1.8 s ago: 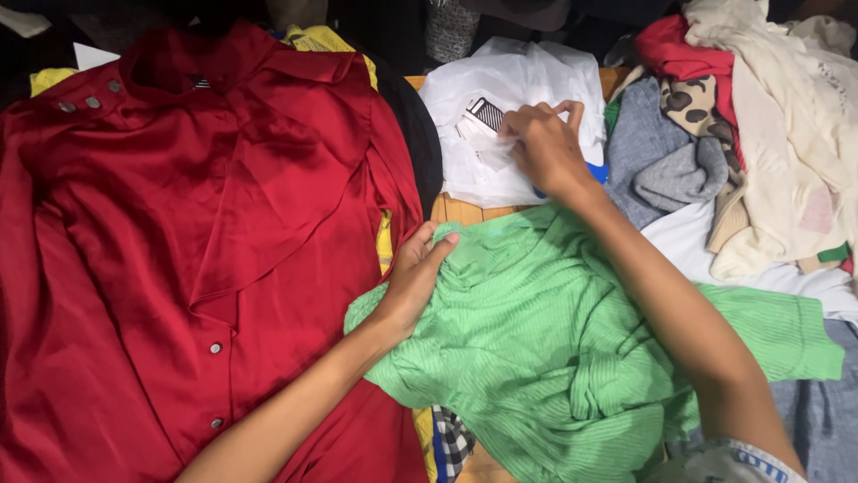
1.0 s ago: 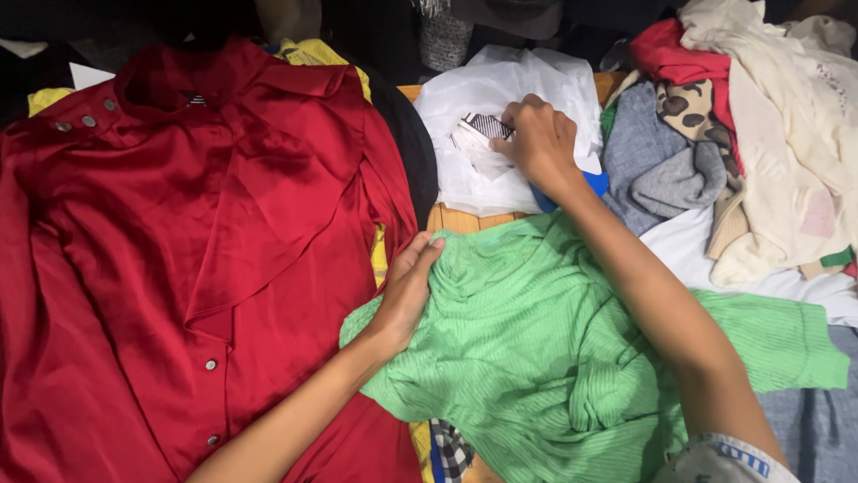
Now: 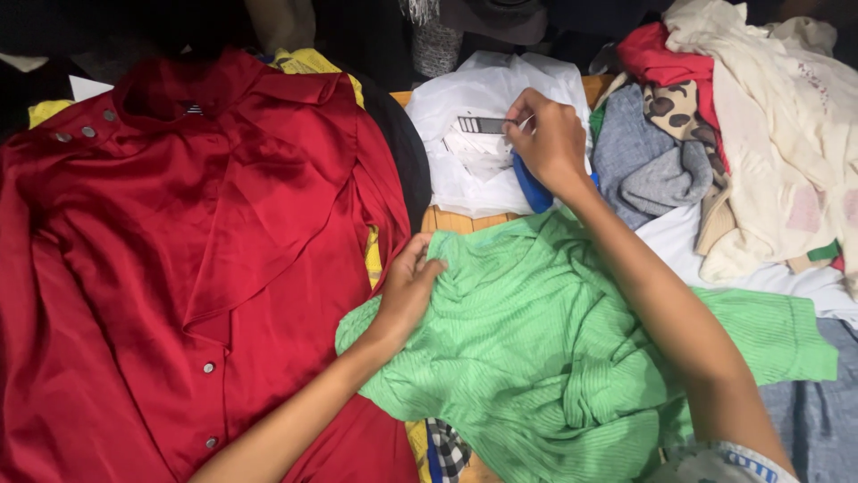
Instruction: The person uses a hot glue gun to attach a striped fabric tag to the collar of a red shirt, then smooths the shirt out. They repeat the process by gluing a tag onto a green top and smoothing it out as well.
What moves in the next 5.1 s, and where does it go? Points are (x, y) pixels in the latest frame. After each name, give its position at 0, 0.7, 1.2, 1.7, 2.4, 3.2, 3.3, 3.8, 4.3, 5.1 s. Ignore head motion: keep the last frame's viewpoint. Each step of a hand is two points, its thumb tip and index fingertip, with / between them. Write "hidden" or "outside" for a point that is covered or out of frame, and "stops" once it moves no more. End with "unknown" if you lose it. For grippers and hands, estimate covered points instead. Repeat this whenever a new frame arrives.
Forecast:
green ribbed top: (556, 349) (564, 359) (565, 354) (567, 349) (565, 354) (570, 383) (571, 383) (570, 381) (573, 384) (569, 379)
black-and-white striped tag: (485, 126) (499, 281) (474, 274) (472, 270) (471, 274) (471, 275) (471, 275) (479, 287) (487, 273) (494, 291)
blue tagging gun: (539, 188) (539, 188) (539, 188) (548, 176) (608, 163) (559, 291) (559, 293) (547, 294) (537, 292) (543, 288)
left hand: (445, 260)/(447, 244) (474, 271)/(483, 277) (475, 266)/(459, 275) (473, 262)/(456, 271) (475, 266)/(456, 272) (474, 264)/(458, 276) (473, 264)/(457, 277) (488, 278)/(474, 286) (492, 285)/(478, 290) (467, 266)/(465, 231)
right hand: (511, 129)/(514, 123) (491, 254)/(492, 243) (524, 221)/(515, 194) (562, 203)/(548, 158) (560, 185)/(562, 167) (512, 283)/(522, 293) (507, 290)/(519, 306) (504, 293)/(507, 305) (507, 302)/(489, 302) (511, 291)/(500, 289)

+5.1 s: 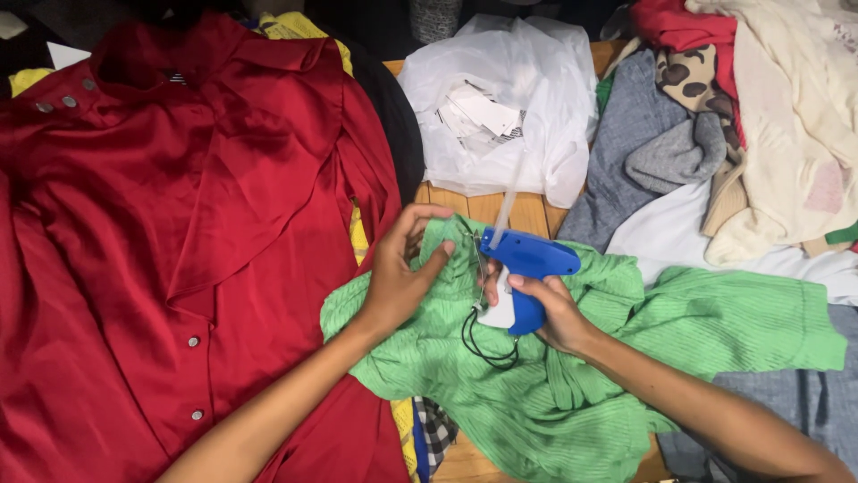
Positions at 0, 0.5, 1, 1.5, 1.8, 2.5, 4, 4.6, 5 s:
left hand: (449, 244)/(447, 208) (443, 241)/(442, 215) (447, 243)/(448, 222) (451, 241)/(441, 222) (456, 242)/(449, 232) (462, 254)/(459, 240) (475, 265)/(470, 261) (481, 272)/(478, 252) (484, 276)/(480, 254)
right hand: (498, 271)/(488, 269) (507, 280)/(482, 271) (508, 283)/(483, 274) (510, 282)/(484, 273) (513, 281)/(486, 274) (515, 284)/(482, 277) (503, 269)/(490, 281) (517, 261)/(497, 297) (519, 261)/(507, 309)

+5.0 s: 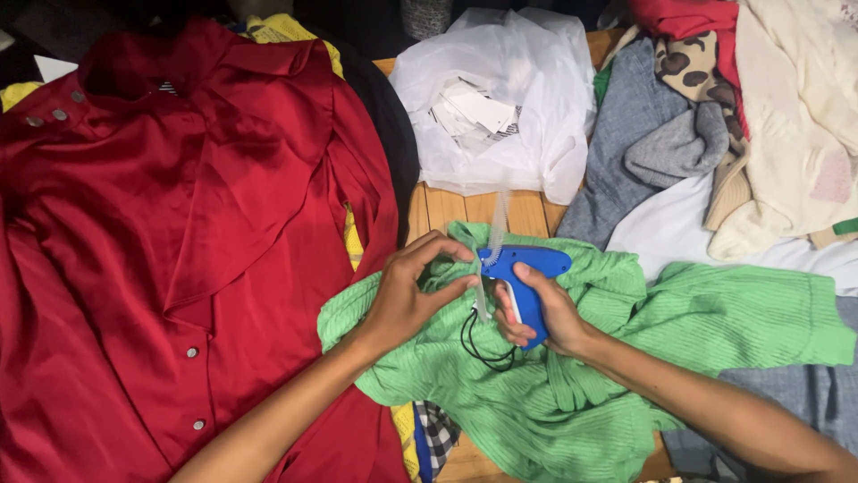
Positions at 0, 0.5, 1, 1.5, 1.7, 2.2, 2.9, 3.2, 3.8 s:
black-and-white striped tag: (480, 288) (469, 289) (467, 277) (461, 276) (460, 277) hidden hidden hidden hidden
left hand: (479, 281)/(474, 259) (471, 266)/(470, 260) (463, 257)/(463, 261) (448, 258)/(446, 256) (443, 257)/(441, 256) (429, 240)/(427, 232) (430, 235)/(425, 231) (429, 235)/(425, 228) (429, 233)/(424, 224)
right hand: (516, 263)/(504, 311) (510, 272)/(485, 302) (506, 274)/(481, 295) (495, 276)/(480, 268) (493, 276)/(479, 270) (522, 265)/(489, 285) (523, 262)/(489, 282) (520, 266)/(488, 282) (508, 272)/(490, 253)

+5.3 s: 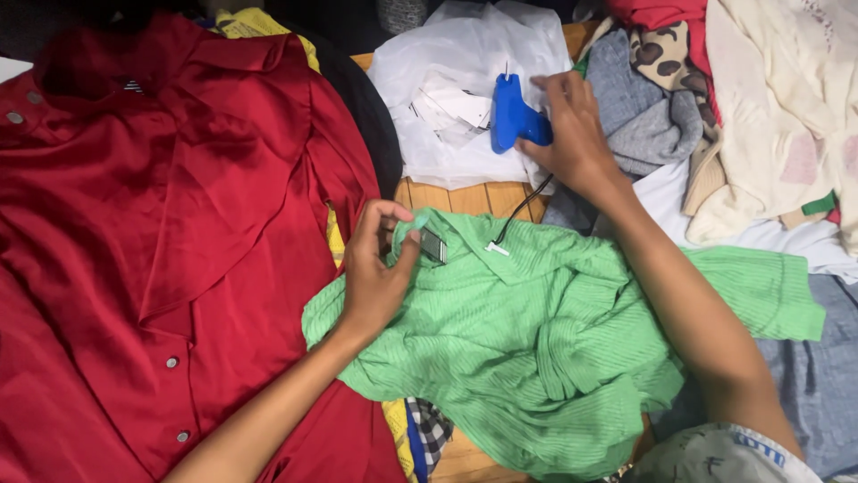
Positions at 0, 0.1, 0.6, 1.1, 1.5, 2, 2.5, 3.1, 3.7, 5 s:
green ribbed top: (530, 335) (531, 336) (529, 334) (532, 337) (538, 338) (535, 316) (530, 328) (534, 307) (538, 346) (535, 373)
black-and-white striped tag: (432, 246) (433, 245) (430, 253) (409, 262) (392, 270) (372, 272) (361, 230) hidden hidden hidden
left hand: (411, 231)/(409, 224) (411, 238)/(415, 224) (404, 246)/(426, 224) (372, 238)/(399, 206) (358, 240)/(398, 208) (324, 255)/(336, 252) (329, 220)/(339, 224) (392, 260)/(354, 223) (340, 269)/(338, 244) (407, 415)/(425, 390)
right hand: (521, 143)/(532, 86) (525, 147)/(531, 93) (530, 209)/(517, 195) (530, 289)/(523, 233) (553, 202)/(556, 207) (597, 127)/(614, 120) (507, 222)/(513, 205) (650, 75)/(645, 74) (604, 144)/(590, 141) (595, 325)/(558, 280)

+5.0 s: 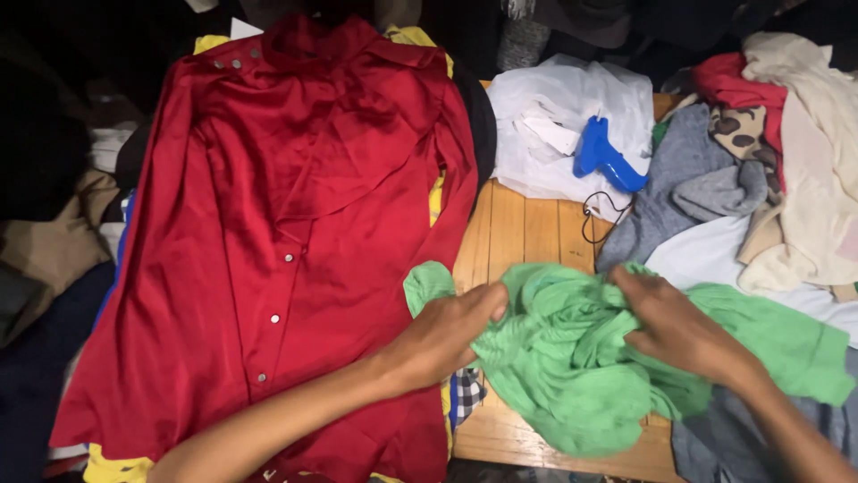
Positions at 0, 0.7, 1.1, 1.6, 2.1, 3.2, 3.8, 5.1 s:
green ribbed top: (576, 349) (400, 361) (212, 380) (264, 284) (290, 203) (331, 203) (326, 202) (262, 256)
left hand: (462, 346)/(488, 321) (254, 325)/(267, 315) (90, 323)/(128, 299) (72, 210)/(100, 189) (40, 51)/(45, 60) (196, 56)/(202, 26) (220, 41)/(208, 30) (175, 301)/(172, 288)
right hand: (635, 335)/(609, 287) (532, 369)/(521, 268) (336, 431)/(341, 314) (455, 187)/(466, 146) (490, 26)/(478, 34) (451, 50)/(453, 29) (421, 50)/(411, 52) (367, 309)/(360, 302)

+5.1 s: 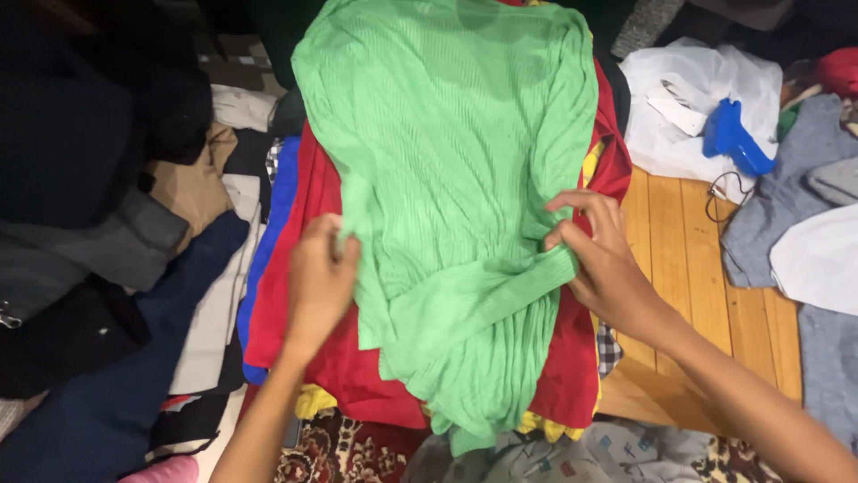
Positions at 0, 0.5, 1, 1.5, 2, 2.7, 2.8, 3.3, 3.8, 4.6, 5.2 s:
green ribbed top: (449, 201) (444, 216) (435, 224) (437, 216) (451, 225) (455, 216) (453, 216) (454, 224) (449, 222) (459, 212) (459, 183)
left hand: (354, 241)/(348, 229) (390, 257)/(308, 222) (292, 283)/(258, 255) (188, 270)/(197, 286) (354, 306)/(360, 314) (293, 282)/(272, 285) (290, 288)/(271, 295) (231, 295)/(212, 301) (480, 402)/(494, 373) (484, 245)/(471, 243) (408, 61)/(390, 45)
right hand: (550, 258)/(553, 248) (555, 285)/(556, 247) (597, 297)/(623, 247) (630, 294)/(611, 267) (599, 290)/(599, 237) (580, 376)/(554, 325) (592, 345)/(578, 298) (677, 278)/(669, 293) (614, 358)/(608, 365) (608, 260)/(613, 269) (590, 93)/(601, 85)

